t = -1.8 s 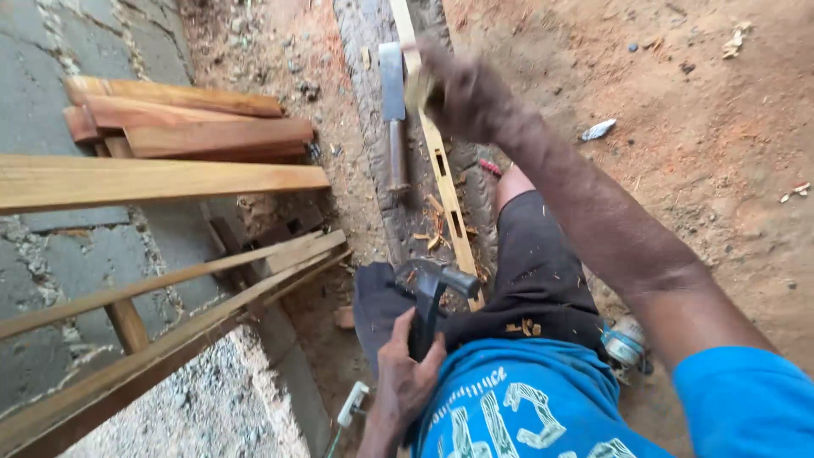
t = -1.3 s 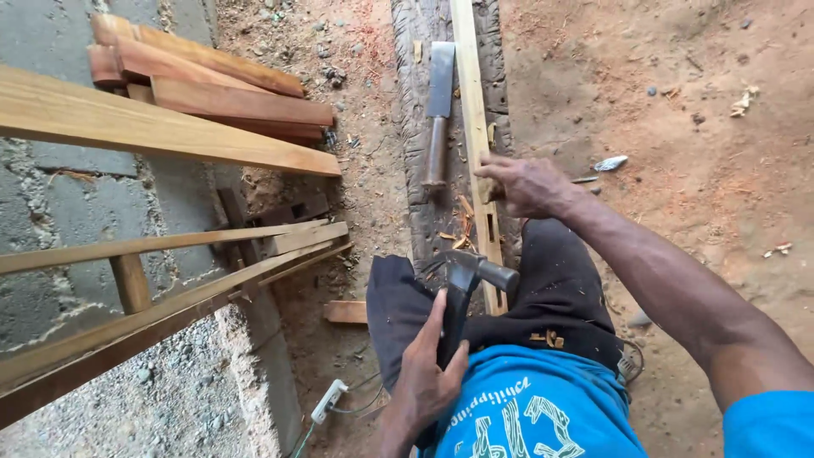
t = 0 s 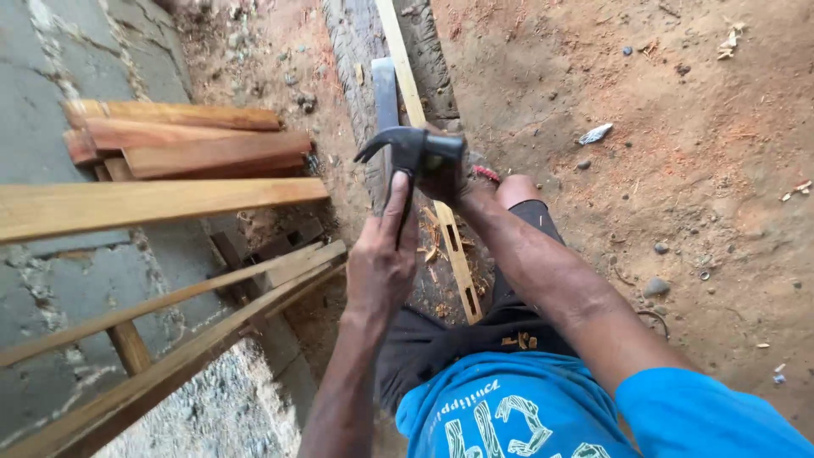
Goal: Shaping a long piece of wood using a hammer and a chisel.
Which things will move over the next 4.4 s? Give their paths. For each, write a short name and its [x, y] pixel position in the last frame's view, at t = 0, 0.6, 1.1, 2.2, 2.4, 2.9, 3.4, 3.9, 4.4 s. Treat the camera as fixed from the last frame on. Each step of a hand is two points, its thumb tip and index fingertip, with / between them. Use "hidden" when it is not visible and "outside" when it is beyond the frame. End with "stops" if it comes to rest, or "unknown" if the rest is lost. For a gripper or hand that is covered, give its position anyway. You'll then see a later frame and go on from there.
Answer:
black claw hammer: [402, 191] [358, 261] [360, 296] [406, 322] [407, 320] [406, 320] [400, 323] [396, 328] [389, 322]
narrow chisel with mushroomed handle: [436, 165] [453, 157] [427, 112] [431, 237] [432, 235] [429, 242] [437, 241] [441, 248] [441, 248]
wide flat-bladed chisel: [385, 114] [385, 114] [385, 114] [385, 114] [385, 114] [385, 114] [385, 114] [400, 147] [432, 76]
left hand: [408, 239]/[401, 204] [382, 282]/[347, 248] [379, 316]/[347, 285] [419, 344]/[395, 311] [420, 342]/[396, 309] [421, 343]/[395, 309] [417, 342]/[389, 311] [413, 339]/[385, 311] [409, 338]/[380, 310]
right hand: [445, 140]/[440, 143] [410, 157]/[421, 164] [395, 91]/[408, 76] [432, 260]/[428, 255] [438, 258]/[432, 252] [444, 259]/[433, 252] [448, 271]/[432, 264] [397, 189]/[391, 187] [434, 39]/[432, 49]

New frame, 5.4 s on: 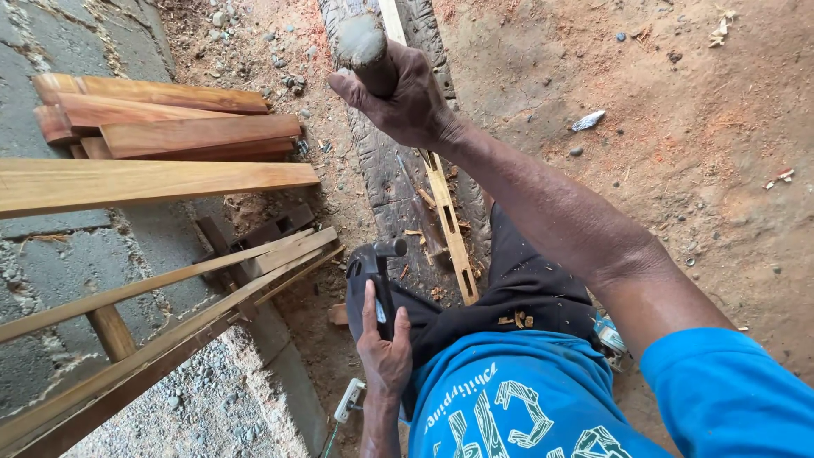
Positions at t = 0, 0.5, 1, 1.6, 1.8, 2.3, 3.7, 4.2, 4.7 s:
black claw hammer: [382, 295] [380, 293] [360, 272] [373, 143] [350, 128] [286, 153] [296, 205] [300, 204] [356, 124]
wide flat-bladed chisel: [385, 79] [384, 91] [403, 123] [419, 120] [424, 128] [413, 95] [471, 72] [458, 76] [444, 112]
left hand: [402, 311]/[366, 281] [402, 309]/[366, 281] [381, 285]/[341, 251] [381, 186]/[343, 115] [376, 185]/[345, 116] [327, 190]/[261, 139] [327, 230]/[263, 176] [331, 232]/[270, 176] [376, 162]/[330, 99]
right hand: [334, 87]/[346, 71] [340, 98]/[355, 88] [373, 122]/[368, 97] [382, 121]/[386, 101] [381, 122]/[392, 108] [370, 99]/[385, 99] [430, 39]/[447, 71] [410, 59]/[436, 89] [396, 92]/[406, 94]

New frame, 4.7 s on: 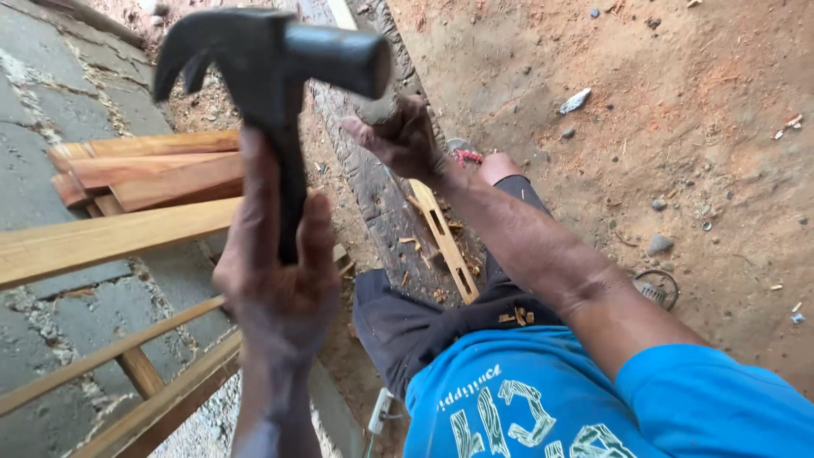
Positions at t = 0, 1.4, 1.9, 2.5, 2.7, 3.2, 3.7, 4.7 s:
black claw hammer: [282, 172] [261, 185] [315, 141] [341, 126] [336, 145] [340, 146] [283, 165] [202, 287]
wide flat-bladed chisel: [392, 134] [416, 123] [423, 111] [406, 114] [395, 114] [393, 123] [405, 137] [336, 124]
left hand: [313, 202]/[249, 156] [303, 215]/[223, 162] [349, 204]/[301, 123] [359, 188]/[336, 114] [349, 177]/[324, 104] [350, 186]/[324, 112] [318, 190]/[262, 125] [253, 302]/[172, 276]
right hand: [347, 121]/[358, 121] [372, 115]/[381, 118] [386, 121]/[387, 91] [363, 111]/[364, 110] [365, 117]/[371, 116] [363, 127]/[376, 132] [364, 138]/[360, 137] [307, 143]/[321, 141]

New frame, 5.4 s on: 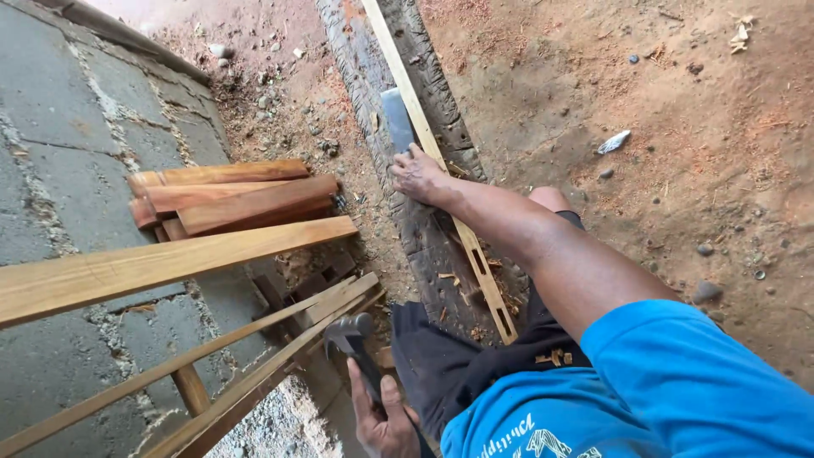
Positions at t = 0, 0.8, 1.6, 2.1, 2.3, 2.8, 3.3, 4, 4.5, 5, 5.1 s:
black claw hammer: [369, 375] [382, 378] [401, 369] [396, 406] [401, 402] [411, 398] [463, 377] [461, 348] [444, 354] [462, 380] [444, 359]
narrow chisel with mushroomed handle: [458, 267] [442, 283] [497, 179] [461, 276] [474, 278] [480, 261] [485, 262] [480, 258] [461, 252] [478, 274] [479, 278]
left hand: [388, 380]/[349, 364] [398, 381]/[357, 354] [424, 373]/[404, 362] [421, 401]/[410, 412] [426, 399]/[417, 412] [437, 389]/[420, 403] [492, 391]/[470, 371] [481, 345]/[443, 341] [474, 353]/[451, 330] [481, 379]/[454, 364] [478, 365]/[449, 355]
right hand: [411, 183]/[398, 180] [437, 292]/[402, 284] [487, 149]/[497, 149] [445, 333]/[462, 308] [449, 313]/[467, 295] [448, 283]/[470, 276] [453, 280]/[474, 280] [453, 278]/[468, 268] [428, 253]/[453, 260] [448, 276]/[469, 283] [448, 276]/[469, 284]

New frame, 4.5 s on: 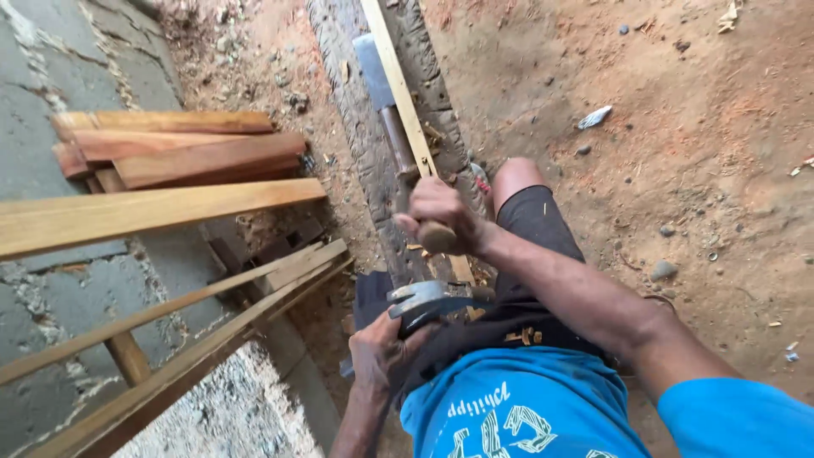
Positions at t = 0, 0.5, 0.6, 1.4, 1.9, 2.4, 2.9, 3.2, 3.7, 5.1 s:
black claw hammer: [404, 321] [421, 347] [406, 324] [419, 323] [410, 300] [430, 326] [408, 279] [411, 283] [409, 287] [383, 326]
narrow chisel with mushroomed handle: [434, 214] [449, 240] [450, 244] [448, 233] [444, 200] [461, 224] [452, 217] [452, 219] [453, 216] [470, 93]
left hand: [437, 322]/[415, 296] [441, 347]/[415, 330] [439, 332]/[411, 320] [443, 316]/[408, 310] [442, 307]/[404, 299] [450, 328]/[423, 309] [449, 309]/[408, 302] [439, 295]/[408, 287] [442, 295]/[404, 292] [404, 337]/[365, 301]
right hand: [398, 212]/[424, 222] [417, 239]/[439, 248] [417, 240]/[438, 249] [419, 252]/[437, 245] [409, 206]/[435, 209] [430, 231]/[450, 234] [426, 244]/[444, 240] [428, 246]/[441, 240] [419, 226]/[438, 226] [456, 52]/[452, 73]

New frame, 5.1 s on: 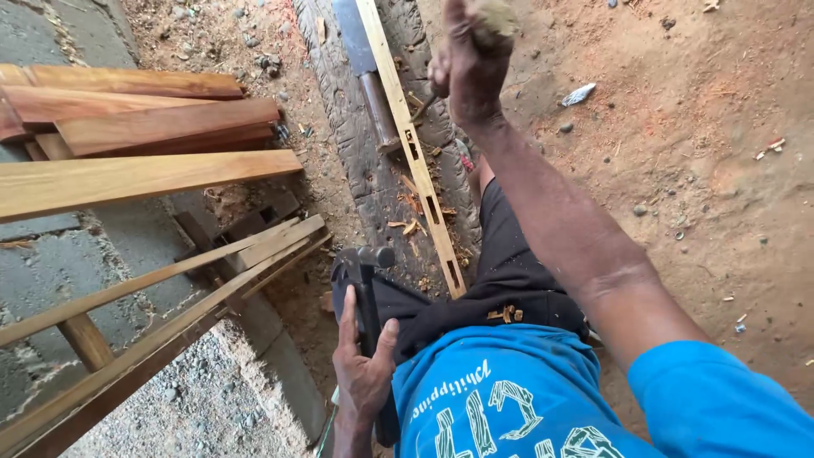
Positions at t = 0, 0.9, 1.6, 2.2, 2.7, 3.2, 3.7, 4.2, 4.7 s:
black claw hammer: [368, 312] [350, 275] [362, 191] [334, 274] [343, 281] [360, 230] [344, 215] [340, 238] [332, 283]
narrow chisel with mushroomed handle: [458, 66] [419, 127] [429, 173] [395, 84] [428, 97] [402, 143] [424, 189] [398, 71] [427, 80]
left hand: [390, 322]/[349, 286] [374, 294]/[331, 261] [379, 216]/[349, 173] [359, 292]/[321, 258] [368, 296]/[325, 261] [379, 238]/[355, 205] [364, 234]/[329, 191] [364, 260]/[324, 222] [356, 291]/[312, 257]
right hand: [443, 20]/[439, 44] [382, 100]/[396, 113] [397, 162]/[407, 166] [358, 68]/[385, 80] [391, 65]/[400, 90] [368, 139]/[383, 140] [385, 166]/[394, 163] [367, 43]/[379, 60] [374, 80]/[393, 84]

